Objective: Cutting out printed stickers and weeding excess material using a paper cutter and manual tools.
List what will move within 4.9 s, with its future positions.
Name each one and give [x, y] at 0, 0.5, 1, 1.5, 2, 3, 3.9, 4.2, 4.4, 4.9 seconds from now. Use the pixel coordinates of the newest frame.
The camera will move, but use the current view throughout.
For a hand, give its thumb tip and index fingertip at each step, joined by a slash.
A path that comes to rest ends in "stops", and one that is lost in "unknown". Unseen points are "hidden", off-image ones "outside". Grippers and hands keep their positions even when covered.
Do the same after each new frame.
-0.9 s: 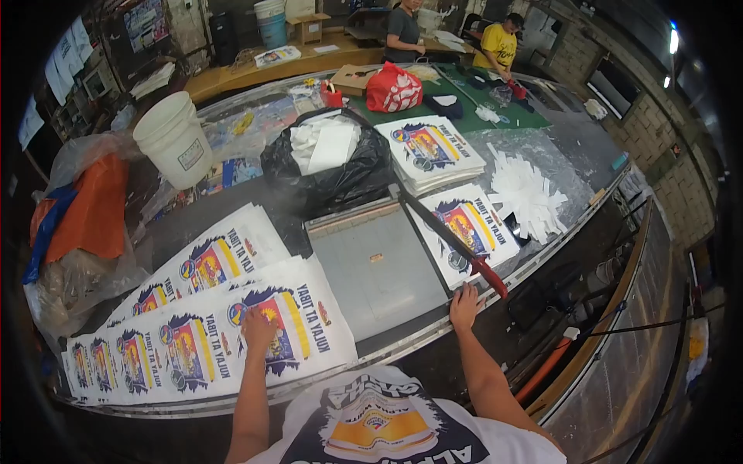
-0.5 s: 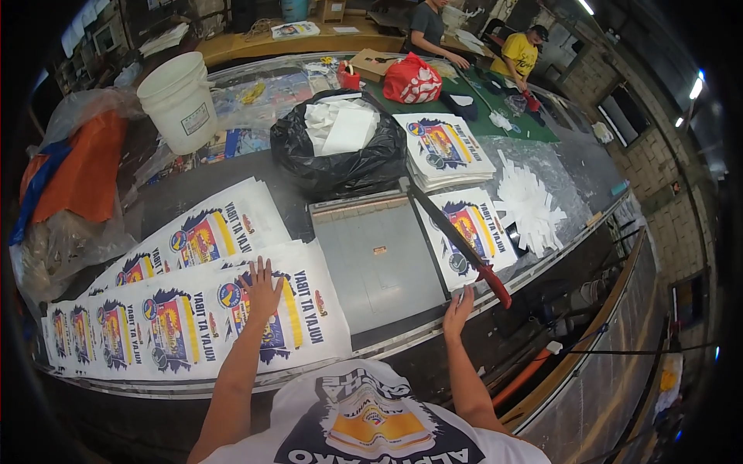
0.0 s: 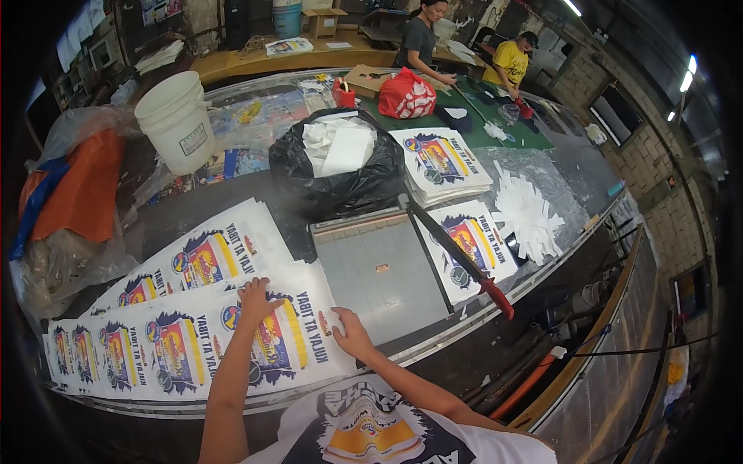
long white printed sticker sheet: [209, 345] [209, 347] [207, 349] [204, 345] [204, 347] [199, 346] [182, 359] [173, 368] [177, 369] [180, 355]
long white printed sticker sheet: hidden hidden hidden hidden hidden [296, 308] [300, 311] [311, 297] [296, 298] [270, 326]
left hand: [282, 304]/[266, 283] [277, 301]/[267, 286] [281, 298]/[271, 291] [262, 293]/[256, 287] [291, 301]/[284, 288] [215, 295]/[212, 276] [174, 301]/[173, 287] [178, 304]/[178, 291] [167, 306]/[167, 296] [146, 302]/[146, 288]
right hand: [336, 326]/[336, 307] [340, 335]/[339, 316] [342, 326]/[341, 311] [339, 323]/[336, 308] [337, 351]/[334, 327] [323, 324]/[325, 298] [325, 261]/[322, 260] [321, 256]/[321, 254] [315, 252]/[313, 251] [318, 279]/[315, 261]

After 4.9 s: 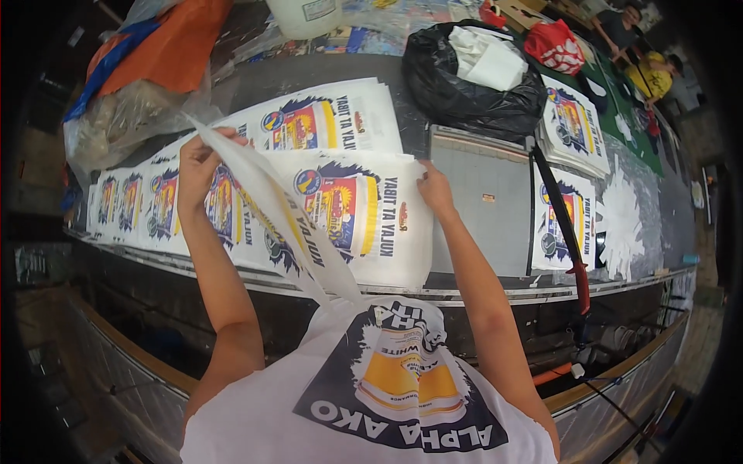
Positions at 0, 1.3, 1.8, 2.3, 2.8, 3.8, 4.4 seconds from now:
long white printed sticker sheet: [241, 215] [238, 171] [292, 217] [306, 212] [310, 215] [312, 209] [306, 210]
left hand: [225, 149]/[229, 135] [330, 68]/[316, 44] [416, 200]/[420, 189] [429, 183]/[439, 167] [435, 191]/[442, 183] [442, 191]/[443, 184] [445, 188]/[440, 185]
right hand: [418, 182]/[422, 163] [435, 170]/[433, 171] [430, 249]/[431, 238] [460, 238]/[459, 231] [455, 242]/[461, 226] stops

